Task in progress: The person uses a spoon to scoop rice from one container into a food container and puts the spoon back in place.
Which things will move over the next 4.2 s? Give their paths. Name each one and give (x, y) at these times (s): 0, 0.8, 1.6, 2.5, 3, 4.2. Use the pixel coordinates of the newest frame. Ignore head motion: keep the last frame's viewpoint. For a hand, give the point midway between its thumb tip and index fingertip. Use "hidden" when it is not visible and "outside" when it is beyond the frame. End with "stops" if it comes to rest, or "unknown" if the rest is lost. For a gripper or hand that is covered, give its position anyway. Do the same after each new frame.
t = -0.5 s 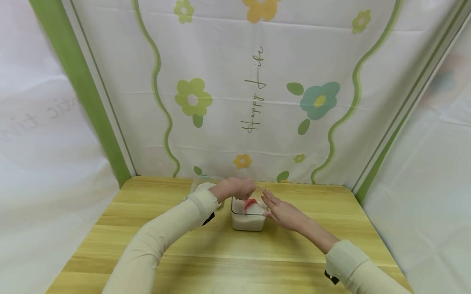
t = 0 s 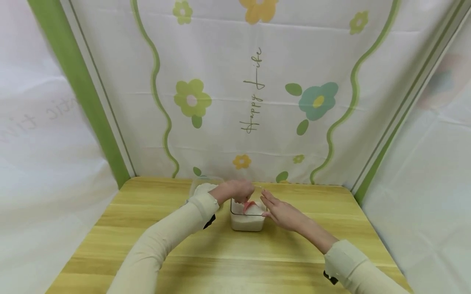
pink plastic scoop: (248, 205) (243, 204) (243, 206) (233, 197) (220, 192) (194, 188)
left hand: (243, 204) (234, 203) (231, 209) (220, 206) (207, 202) (185, 199)

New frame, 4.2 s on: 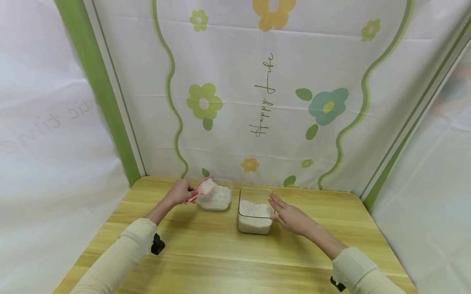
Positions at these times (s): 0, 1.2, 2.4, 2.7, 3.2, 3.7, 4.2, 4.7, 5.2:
pink plastic scoop: (204, 189) (211, 188) (219, 186) (229, 184) (250, 191) (253, 208) stops
left hand: (195, 199) (206, 199) (210, 196) (217, 191) (238, 192) (254, 203) (255, 207) (253, 208) (248, 209)

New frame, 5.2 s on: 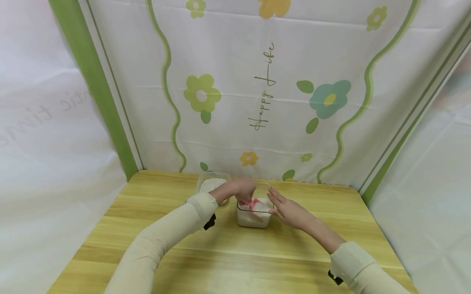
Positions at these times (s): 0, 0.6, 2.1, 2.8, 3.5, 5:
pink plastic scoop: (252, 203) (251, 202) (225, 187) (205, 183) (200, 185) (203, 180)
left hand: (247, 204) (241, 201) (212, 194) (195, 195) stops

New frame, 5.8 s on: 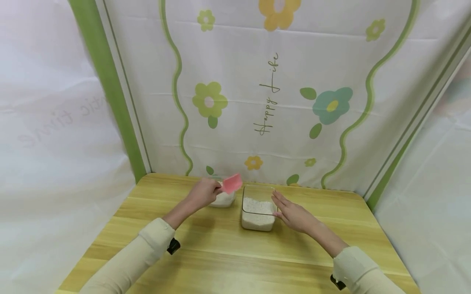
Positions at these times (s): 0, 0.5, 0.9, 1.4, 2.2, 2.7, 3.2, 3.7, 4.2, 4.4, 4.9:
pink plastic scoop: (230, 185) (255, 194) (261, 203) (260, 207) (256, 206) (253, 203) (245, 195) (232, 190) (211, 183) stops
left hand: (221, 194) (243, 195) (258, 199) (257, 202) (246, 204) (242, 205) (233, 202) (219, 198) (201, 193) (200, 193) (197, 191)

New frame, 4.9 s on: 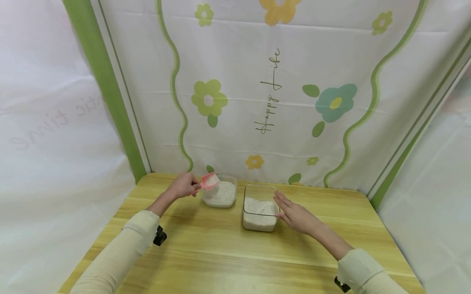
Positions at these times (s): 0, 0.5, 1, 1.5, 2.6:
pink plastic scoop: (208, 182) (209, 182) (211, 184) (214, 185) (247, 193)
left hand: (197, 192) (199, 193) (203, 193) (202, 194) (234, 185)

